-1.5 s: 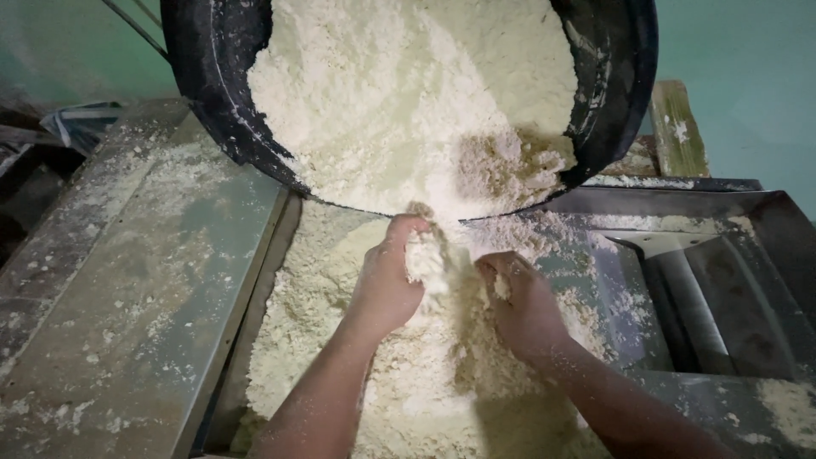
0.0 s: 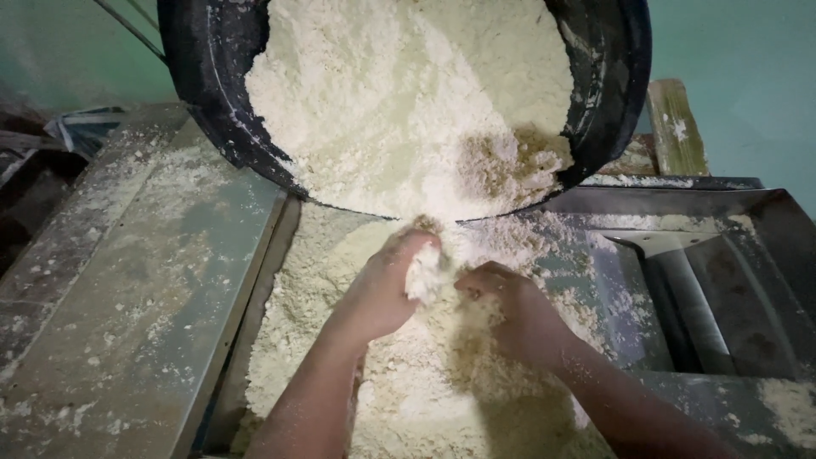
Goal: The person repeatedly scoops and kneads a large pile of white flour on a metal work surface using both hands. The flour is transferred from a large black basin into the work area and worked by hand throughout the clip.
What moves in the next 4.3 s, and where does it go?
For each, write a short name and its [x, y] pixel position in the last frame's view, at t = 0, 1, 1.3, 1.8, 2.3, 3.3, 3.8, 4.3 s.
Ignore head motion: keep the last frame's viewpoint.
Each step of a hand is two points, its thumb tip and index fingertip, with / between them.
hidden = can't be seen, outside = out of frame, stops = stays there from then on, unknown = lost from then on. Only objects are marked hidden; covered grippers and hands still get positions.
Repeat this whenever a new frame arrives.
pile of white flour: [440, 312] [447, 313] [443, 314] [446, 319] [449, 318] [452, 318] [453, 312] [457, 312]
left hand: [426, 302]/[441, 247] [434, 294]/[436, 245] [448, 298]/[436, 267] [445, 350]/[461, 255] [427, 291]/[434, 245] [449, 354]/[471, 255] [433, 297]/[441, 247] [473, 361]/[462, 257]
right hand: [499, 317]/[457, 291] [504, 305]/[478, 247] [470, 341]/[461, 278] [465, 359]/[464, 271] [496, 307]/[476, 260] [457, 366]/[468, 267] [491, 320]/[478, 265] [443, 352]/[468, 263]

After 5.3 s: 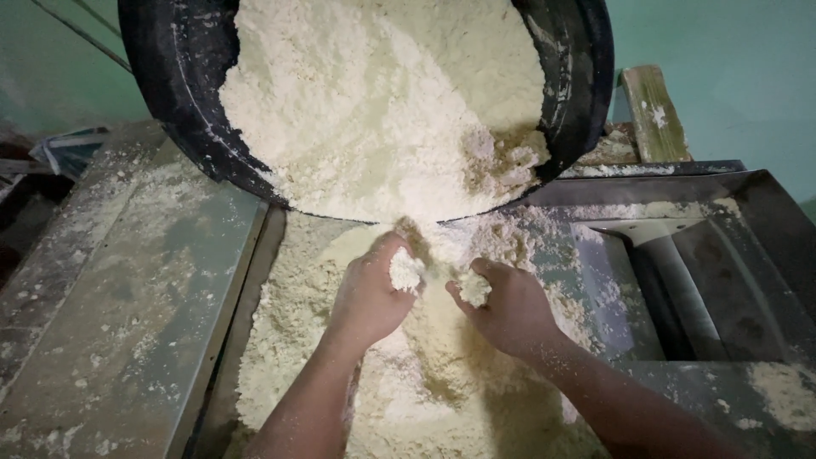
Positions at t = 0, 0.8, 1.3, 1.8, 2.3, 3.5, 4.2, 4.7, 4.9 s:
left hand: [414, 291]/[415, 269] [411, 282]/[401, 253] [398, 248]/[404, 247] [457, 324]/[420, 245] [431, 313]/[436, 267] [440, 396]/[446, 275] [414, 310]/[439, 252] [442, 256]/[419, 238] [475, 351]/[454, 222]
right hand: [460, 297]/[474, 285] [481, 304]/[462, 279] [448, 286]/[458, 287] [439, 322]/[441, 255] [465, 329]/[455, 286] [431, 387]/[429, 281] [480, 316]/[456, 273] [483, 340]/[487, 274] [504, 324]/[506, 314]

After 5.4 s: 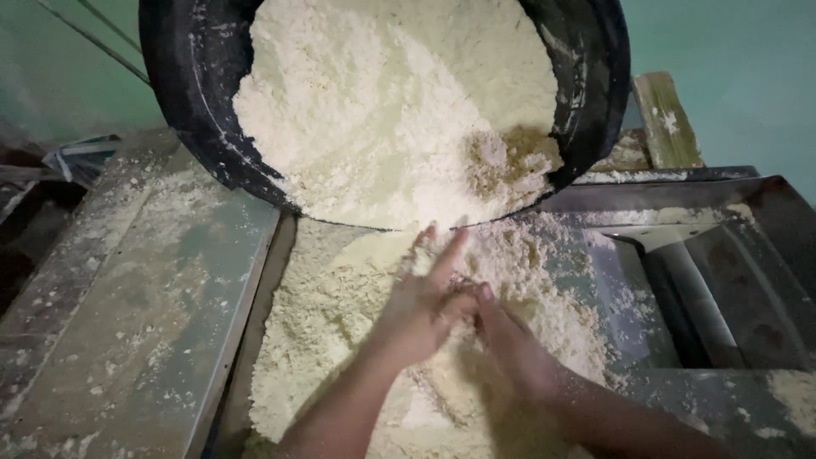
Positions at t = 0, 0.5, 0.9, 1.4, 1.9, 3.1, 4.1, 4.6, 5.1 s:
pile of white flour: [444, 325] [450, 320] [450, 307] [443, 310] [440, 314] [447, 317] [449, 314] [444, 317] [449, 322]
left hand: [484, 296]/[459, 219] [460, 357]/[454, 276] [469, 319]/[453, 263] [447, 268]/[409, 226] [423, 258]/[407, 225] [444, 282]/[434, 274] [437, 313]/[446, 260] [436, 266]/[425, 258] [460, 375]/[458, 268]
right hand: [480, 289]/[452, 317] [455, 338]/[472, 279] [464, 307]/[495, 269] [520, 325]/[488, 271] [473, 276]/[492, 270] [459, 307]/[474, 277] [478, 332]/[468, 283] [458, 307]/[470, 295] [457, 370]/[458, 280]

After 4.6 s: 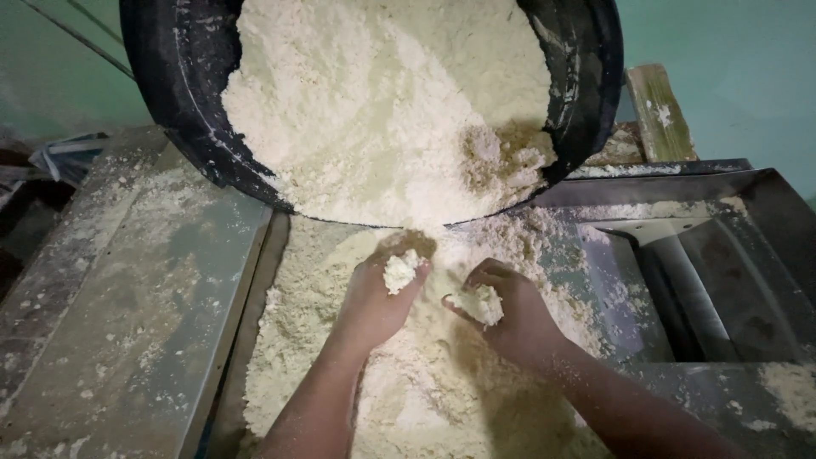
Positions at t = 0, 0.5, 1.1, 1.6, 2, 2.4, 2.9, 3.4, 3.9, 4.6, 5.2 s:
left hand: [429, 265]/[418, 256] [455, 373]/[452, 266] [428, 286]/[418, 265] [410, 302]/[422, 243] [434, 340]/[447, 286] [458, 280]/[433, 255] [439, 293]/[427, 275] [439, 383]/[459, 269] [440, 317]/[436, 262] [439, 293]/[442, 262] [451, 306]/[440, 271]
right hand: [452, 306]/[464, 293] [452, 368]/[451, 278] [468, 312]/[473, 296] [476, 330]/[460, 258] [455, 354]/[459, 288] [456, 301]/[477, 261] [462, 305]/[467, 277] [441, 366]/[451, 275] [477, 321]/[471, 277] [453, 294]/[459, 264] [467, 295]/[454, 275]

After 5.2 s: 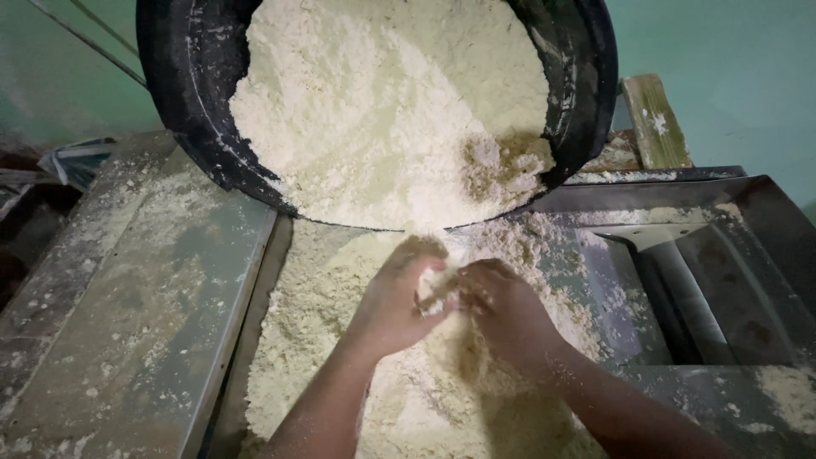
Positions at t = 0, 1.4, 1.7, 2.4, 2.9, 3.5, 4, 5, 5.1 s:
pile of white flour: [440, 316] [444, 329] [446, 325] [441, 315] [448, 329] [443, 324] [442, 333] [438, 335] [435, 339]
left hand: [451, 306]/[441, 273] [452, 385]/[463, 271] [438, 343]/[452, 294] [427, 293]/[433, 267] [455, 366]/[454, 286] [439, 289]/[423, 257] [438, 374]/[454, 277] [435, 284]/[427, 278] [448, 313]/[445, 276]
right hand: [467, 298]/[454, 278] [450, 371]/[457, 276] [459, 354]/[448, 299] [468, 304]/[475, 294] [448, 370]/[456, 287] [451, 302]/[464, 292] [444, 369]/[439, 288] [463, 320]/[459, 292] [467, 331]/[440, 296]

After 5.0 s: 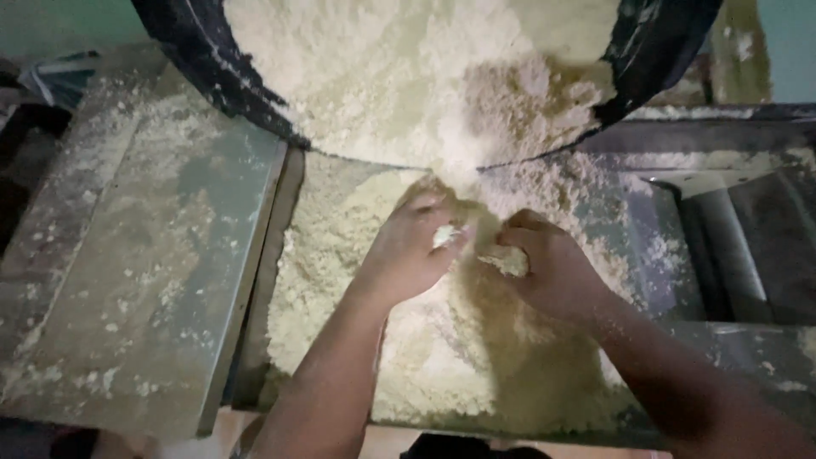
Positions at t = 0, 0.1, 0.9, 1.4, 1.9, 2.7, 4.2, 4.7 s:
pile of white flour: [459, 280] [456, 284] [458, 286] [448, 263] [434, 250] [446, 253] [433, 249] [439, 249]
left hand: [470, 232]/[459, 224] [483, 265]/[478, 223] [427, 295]/[458, 210] [441, 213]/[428, 258] [455, 206]/[504, 247] [366, 61]/[316, 51] [455, 187]/[463, 218] [447, 184]/[465, 186]
right hand: [492, 269]/[488, 239] [497, 281]/[469, 243] [504, 316]/[488, 230] [441, 245]/[487, 199] [449, 172]/[417, 195] [478, 103]/[529, 54] [438, 168]/[435, 174] [466, 175]/[442, 199]

